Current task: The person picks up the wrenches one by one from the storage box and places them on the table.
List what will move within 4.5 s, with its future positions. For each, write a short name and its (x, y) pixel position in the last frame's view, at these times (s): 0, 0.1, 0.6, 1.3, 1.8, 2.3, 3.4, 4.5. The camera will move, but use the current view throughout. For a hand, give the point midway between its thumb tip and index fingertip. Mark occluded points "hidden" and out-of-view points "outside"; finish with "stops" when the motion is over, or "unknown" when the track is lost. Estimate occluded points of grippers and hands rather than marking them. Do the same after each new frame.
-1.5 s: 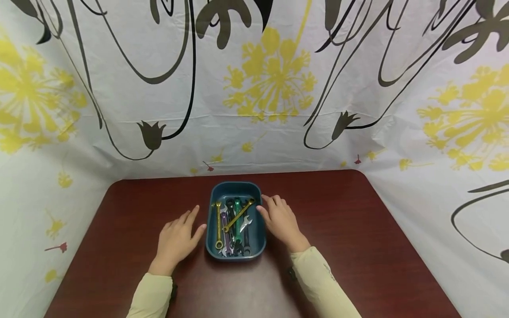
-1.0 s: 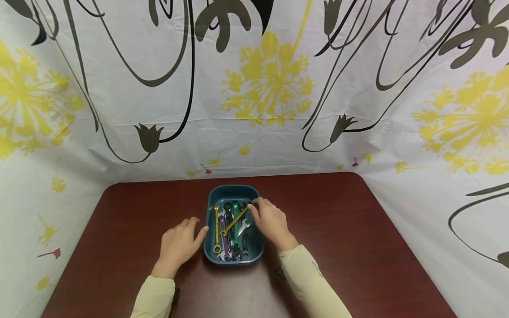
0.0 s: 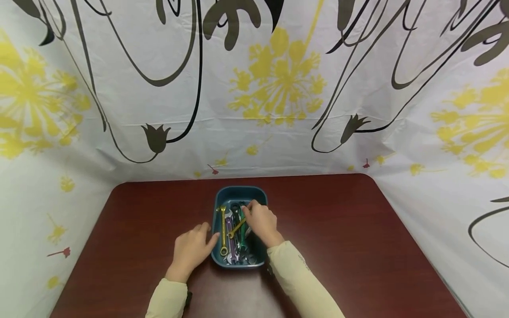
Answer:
gold wrench: (243, 222) (243, 222) (241, 224) (241, 224) (244, 218) (245, 214) (245, 212) (265, 205)
right hand: (250, 209) (249, 210) (249, 220) (247, 224) (248, 224) (247, 222) (252, 212) (271, 205)

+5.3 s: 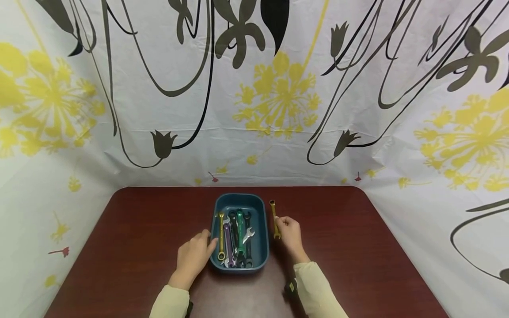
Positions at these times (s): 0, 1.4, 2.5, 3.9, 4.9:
gold wrench: (275, 220) (274, 232) stops
right hand: (281, 221) (280, 235) (279, 236) (276, 219) (253, 213)

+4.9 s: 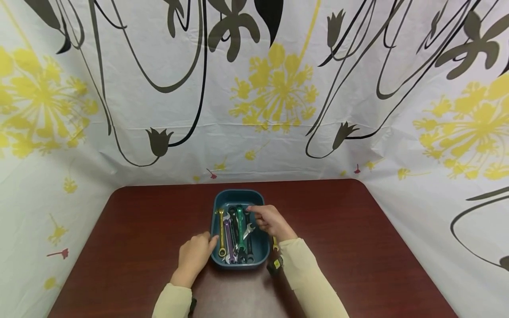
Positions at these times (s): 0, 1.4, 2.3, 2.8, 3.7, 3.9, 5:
green wrench: (241, 231) (241, 231) (241, 230) (241, 228) (239, 226) (238, 225) (244, 209)
right hand: (252, 210) (248, 220) (245, 226) (244, 227) (244, 225) (245, 223) (252, 210)

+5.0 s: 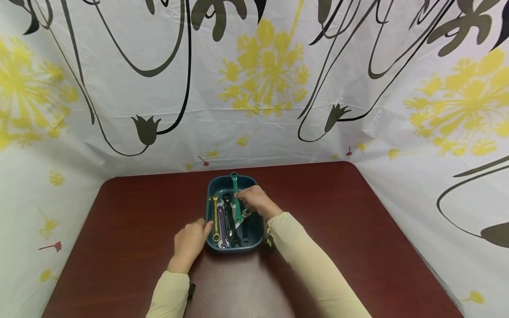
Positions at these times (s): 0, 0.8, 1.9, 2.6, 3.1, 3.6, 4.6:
green wrench: (237, 197) (256, 194) (275, 205) (276, 210) (276, 211) (275, 211) (271, 206)
right hand: (245, 198) (266, 195) (286, 205) (287, 210) (286, 212) (285, 213) (286, 201)

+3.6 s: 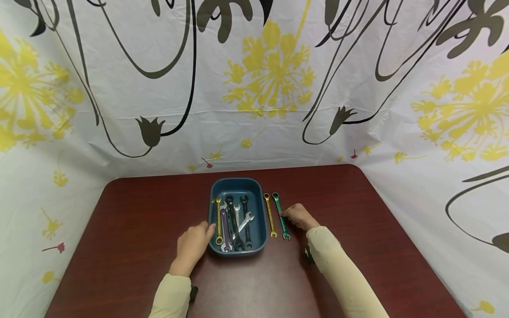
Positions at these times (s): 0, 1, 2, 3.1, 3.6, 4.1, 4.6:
right hand: (289, 216) (290, 204) (261, 188) (244, 192) (239, 198) (238, 203) (238, 211)

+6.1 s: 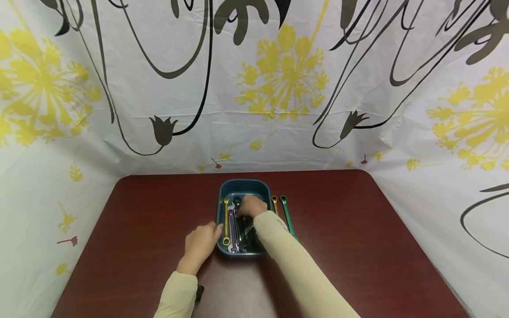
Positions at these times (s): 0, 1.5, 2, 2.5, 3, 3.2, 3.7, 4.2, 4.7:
black wrench: (241, 224) (239, 219) (241, 212) (244, 208) (255, 203) (263, 202) (283, 205) (299, 212) (304, 219)
right hand: (243, 216) (244, 212) (249, 205) (252, 201) (264, 195) (273, 193) (293, 194) (307, 202) (310, 208)

